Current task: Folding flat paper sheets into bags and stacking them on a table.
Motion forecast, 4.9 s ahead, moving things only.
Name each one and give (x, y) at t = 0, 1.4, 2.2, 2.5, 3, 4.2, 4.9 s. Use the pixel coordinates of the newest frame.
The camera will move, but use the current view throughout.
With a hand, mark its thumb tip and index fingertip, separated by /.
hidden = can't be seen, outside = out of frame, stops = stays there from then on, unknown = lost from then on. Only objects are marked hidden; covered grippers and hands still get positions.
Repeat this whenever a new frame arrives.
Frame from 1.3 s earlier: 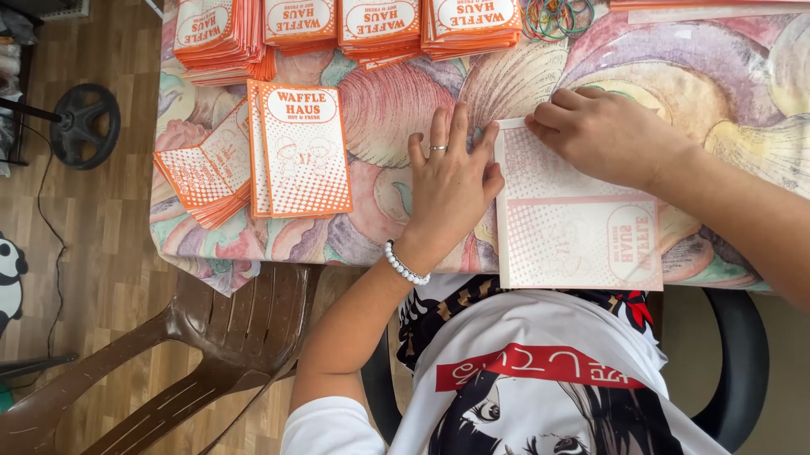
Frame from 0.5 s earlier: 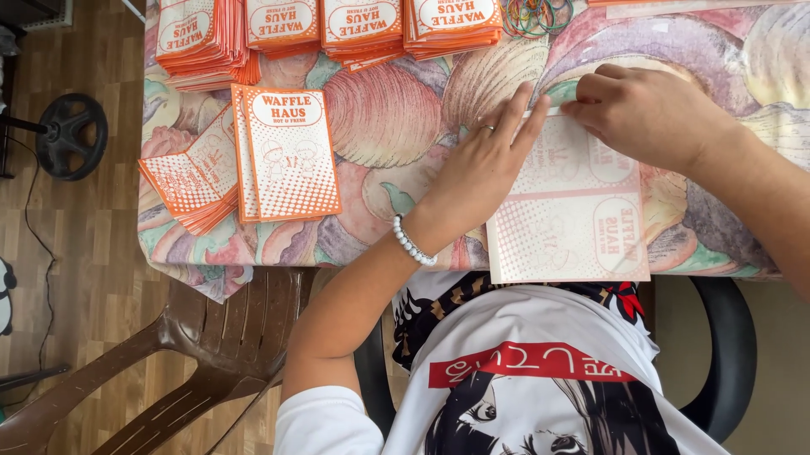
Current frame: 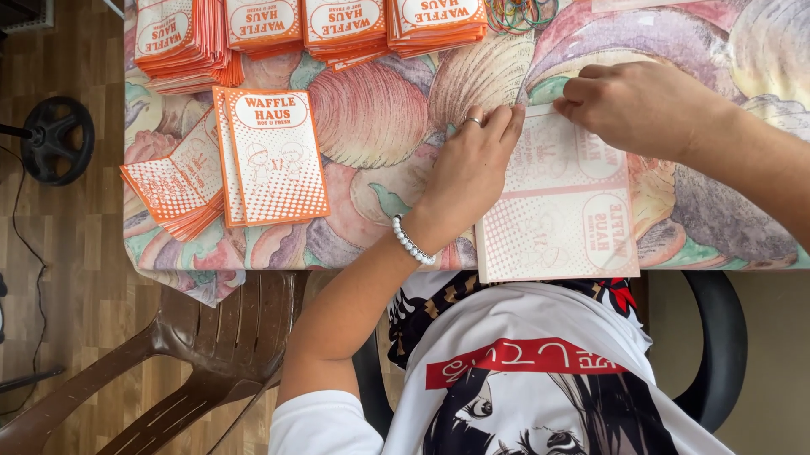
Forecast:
Waffle Haus paper bag sheet: (554, 191) (548, 193) (572, 202) (583, 164) (578, 97) (556, 105) (567, 118)
left hand: (495, 145)/(519, 108) (513, 139)/(537, 114) (512, 111)/(525, 112) (520, 90)/(529, 90) (513, 26)/(511, 27) (464, 75)/(477, 70) (477, 129)/(504, 89)
right hand: (591, 104)/(576, 110) (634, 108)/(634, 111) (641, 93)/(657, 34) (611, 160)/(660, 54) (603, 87)/(594, 29) (670, 74)/(632, 32) (539, 108)/(518, 70)

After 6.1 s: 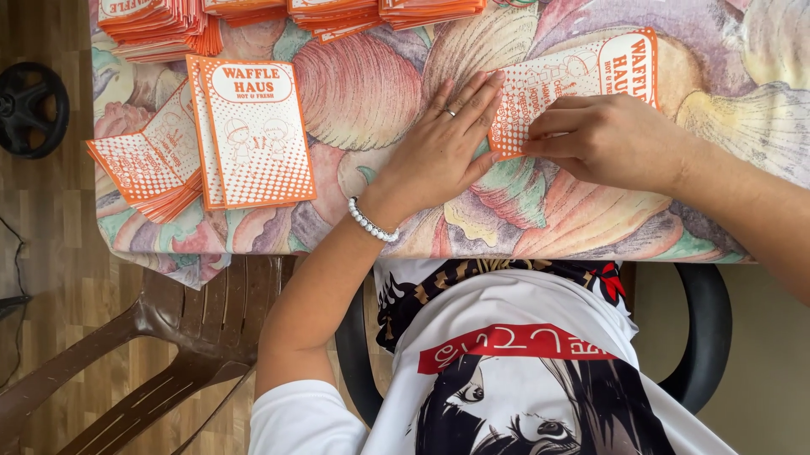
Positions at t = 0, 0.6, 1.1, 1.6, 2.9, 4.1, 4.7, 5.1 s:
left hand: (504, 155)/(505, 93) (478, 90)/(495, 70) (477, 91)/(498, 69) (483, 77)/(486, 74) (510, 152)/(516, 89) (513, 150)/(515, 87) (509, 157)/(500, 91) (514, 153)/(507, 59)
right hand: (543, 148)/(524, 153) (545, 153)/(512, 154) (543, 159)/(513, 158) (545, 156)/(513, 157) (528, 105)/(507, 65) (553, 106)/(534, 64) (606, 120)/(600, 50) (627, 124)/(591, 18)

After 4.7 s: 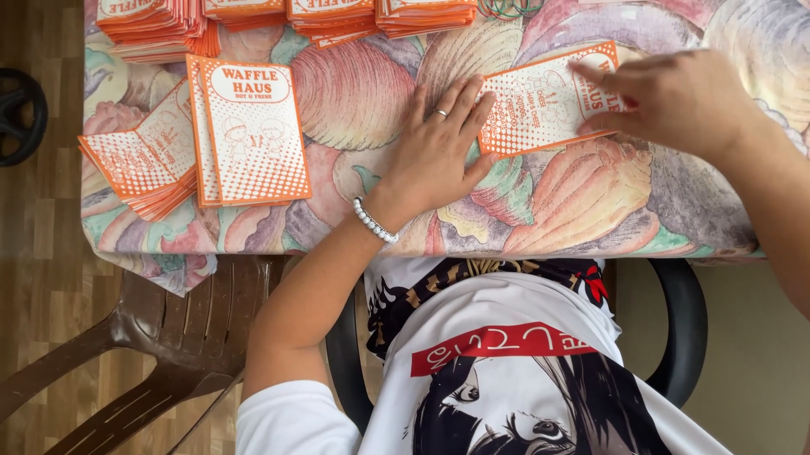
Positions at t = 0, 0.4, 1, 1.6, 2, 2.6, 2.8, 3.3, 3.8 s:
Waffle Haus paper bag sheet: (548, 100) (554, 96) (502, 84) (343, 102) (325, 121) (309, 126) (309, 126) (367, 117) (368, 83)
small stack of folded Waffle Haus bags: (248, 129) (248, 129) (248, 129) (243, 125) (299, 103) (341, 110) (341, 109) (326, 130) (326, 93)
left hand: (500, 154)/(491, 92) (504, 152)/(498, 62) (442, 124)/(441, 127) (258, 190)/(179, 208) (296, 191)/(287, 183) (322, 190)/(314, 178) (328, 189)/(317, 178) (317, 165)/(286, 138) (314, 115)/(305, 98)
right hand: (589, 122)/(581, 58) (608, 125)/(573, 29) unknown

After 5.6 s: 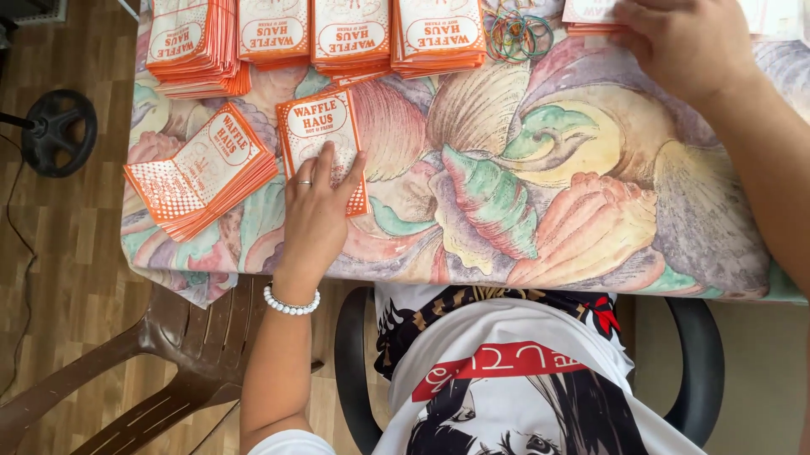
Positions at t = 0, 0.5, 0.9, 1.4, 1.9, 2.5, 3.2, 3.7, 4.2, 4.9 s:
bunch of flat printed paper sheets: (658, 8) (658, 8) (673, 2) outside outside outside outside (643, 22) (584, 69) (587, 64)
left hand: (321, 204)/(361, 152) (361, 135)/(378, 107) (602, 62)/(616, 22) outside/(633, 1) (616, 41)/(606, 25) (602, 3)/(611, 23) outside (572, 3)/(548, 5) (508, 58)/(522, 22) (474, 96)/(469, 75)

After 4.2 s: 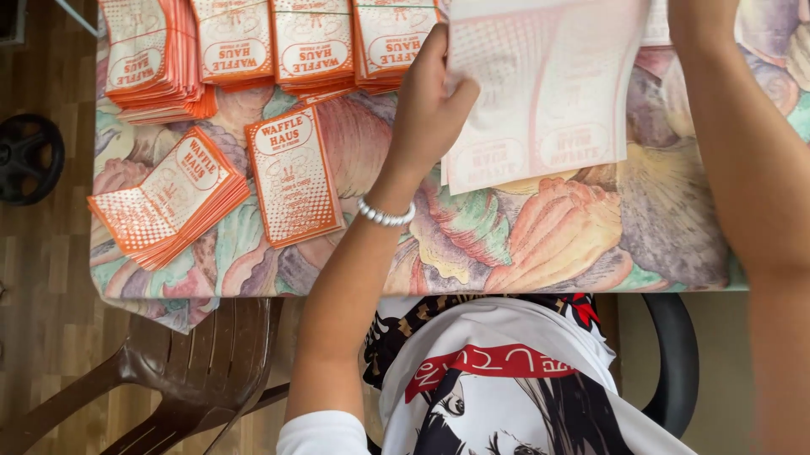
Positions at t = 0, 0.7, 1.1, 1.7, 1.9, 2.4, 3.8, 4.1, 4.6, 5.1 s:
bunch of flat printed paper sheets: (542, 86) (543, 83) (536, 82) (526, 90) (523, 86) (520, 83) (531, 79) (524, 85) stops
left hand: (468, 78)/(478, 44) (436, 120)/(431, 97) (434, 120)/(422, 95) (418, 116)/(421, 105) (422, 117)/(423, 98) (422, 118)/(421, 100) (421, 90)/(427, 79) (418, 91)/(425, 91) (390, 94)/(380, 95) (422, 101)/(412, 111)

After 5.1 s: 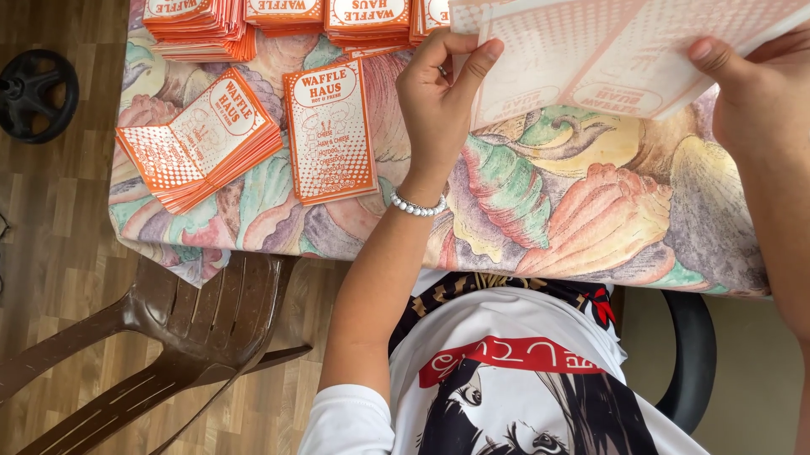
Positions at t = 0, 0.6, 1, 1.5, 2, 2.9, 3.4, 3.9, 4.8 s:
bunch of flat printed paper sheets: (602, 45) (608, 52) (597, 43) (592, 49) (589, 38) (582, 38) (568, 43) (565, 55) (569, 53)
left hand: (495, 46)/(481, 58) (497, 53)/(489, 53) (478, 46)/(484, 33) (468, 51)/(479, 37) (468, 54)/(478, 44) (461, 60)/(474, 63) (459, 62)/(472, 76) (436, 78)/(451, 88) (453, 58)/(441, 31)
right hand: (696, 46)/(724, 1) (666, 52)/outside (675, 49)/(712, 8) (652, 57)/(710, 4) (639, 55)/(689, 12) (636, 51)/(694, 16) unknown

